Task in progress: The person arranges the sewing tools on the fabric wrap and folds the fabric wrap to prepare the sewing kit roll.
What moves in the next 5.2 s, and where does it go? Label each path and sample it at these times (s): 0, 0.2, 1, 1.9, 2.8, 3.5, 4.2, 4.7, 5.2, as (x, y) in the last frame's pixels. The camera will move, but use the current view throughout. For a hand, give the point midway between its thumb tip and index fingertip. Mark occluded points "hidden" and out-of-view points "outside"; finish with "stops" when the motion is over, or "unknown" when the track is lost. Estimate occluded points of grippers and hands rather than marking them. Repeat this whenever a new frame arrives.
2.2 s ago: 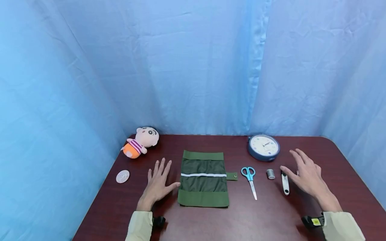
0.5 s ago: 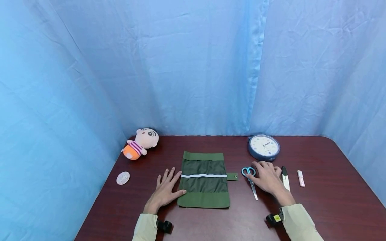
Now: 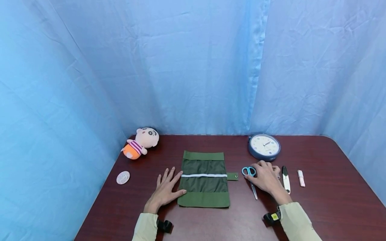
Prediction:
scissors with light blue handles: (251, 179) (251, 179) (248, 177) (246, 173) (227, 166) (213, 163) (203, 159) (199, 158) (198, 162)
right hand: (251, 169) (249, 169) (244, 168) (246, 161) (230, 155) (218, 152) (209, 150) (206, 149) (205, 152)

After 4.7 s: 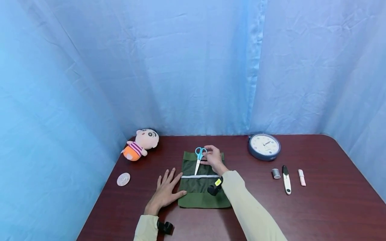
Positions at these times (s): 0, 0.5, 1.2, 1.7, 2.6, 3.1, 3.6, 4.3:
scissors with light blue handles: (199, 159) (198, 162) (197, 166) (196, 169) (196, 173) (195, 175) stops
right hand: (206, 150) (205, 153) (204, 156) (202, 159) (201, 164) (201, 165) stops

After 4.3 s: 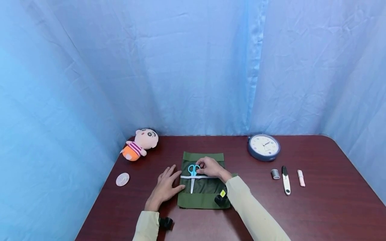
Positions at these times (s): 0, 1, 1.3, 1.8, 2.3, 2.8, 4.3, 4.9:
right hand: (199, 168) (199, 169) (199, 169) (203, 163) (213, 159) (227, 156) (262, 159) (276, 161)

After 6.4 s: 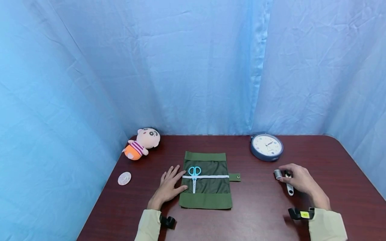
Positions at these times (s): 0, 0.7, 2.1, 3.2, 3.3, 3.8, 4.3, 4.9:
small gray thread spool: (278, 174) (277, 170) (250, 168) (224, 168) (221, 168) (213, 169) (209, 168) (206, 170)
right hand: (281, 174) (279, 171) (252, 167) (225, 168) (223, 168) (215, 170) (210, 169) (208, 170)

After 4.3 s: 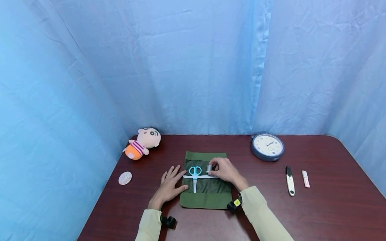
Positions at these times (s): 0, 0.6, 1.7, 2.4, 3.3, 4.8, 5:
left hand: (190, 177) (190, 177) (192, 174) (207, 173) stops

